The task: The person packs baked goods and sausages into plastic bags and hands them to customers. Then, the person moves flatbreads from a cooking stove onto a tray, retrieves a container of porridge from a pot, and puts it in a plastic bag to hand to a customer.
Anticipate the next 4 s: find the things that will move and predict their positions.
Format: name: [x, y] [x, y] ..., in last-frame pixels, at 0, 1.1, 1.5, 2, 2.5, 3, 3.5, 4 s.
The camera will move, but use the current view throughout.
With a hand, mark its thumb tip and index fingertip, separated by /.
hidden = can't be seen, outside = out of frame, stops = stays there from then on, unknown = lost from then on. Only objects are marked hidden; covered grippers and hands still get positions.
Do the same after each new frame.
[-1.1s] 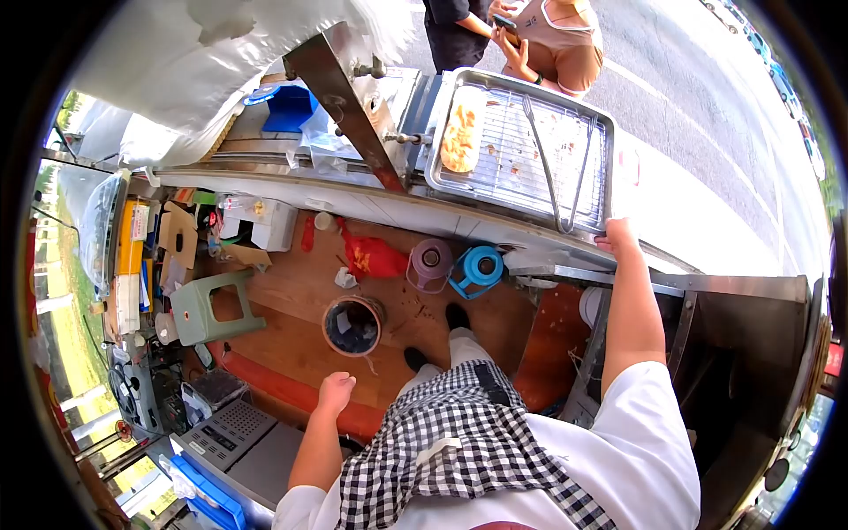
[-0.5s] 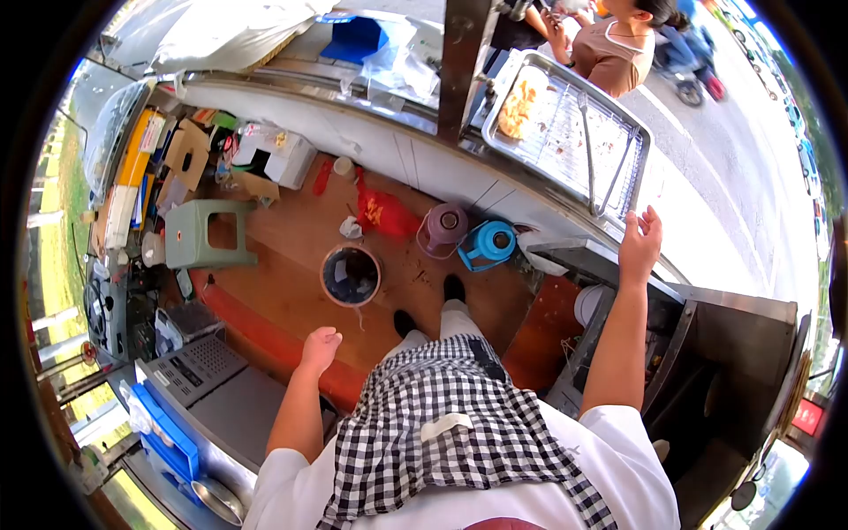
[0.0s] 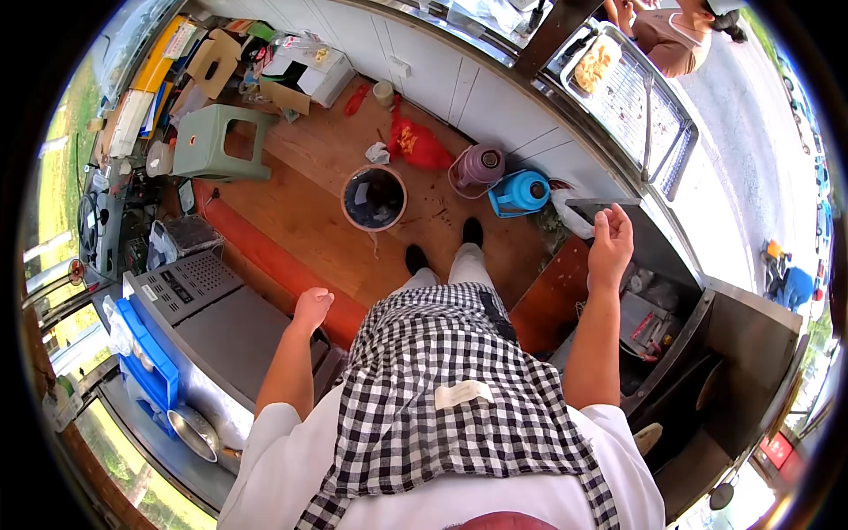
left hand: [330, 295]/[326, 301] [354, 268]/[359, 270] [350, 279]/[353, 281] [347, 277]/[350, 279] [349, 273]/[351, 274] [359, 276]/[358, 282] [363, 281]/[360, 292] [356, 285]/[354, 296]
right hand: [602, 213]/[611, 205] [624, 219]/[629, 213] [622, 212]/[627, 204] [627, 196]/[641, 184] [679, 177]/[693, 178] [594, 190]/[591, 183] [586, 197]/[583, 190] [553, 240]/[551, 242]

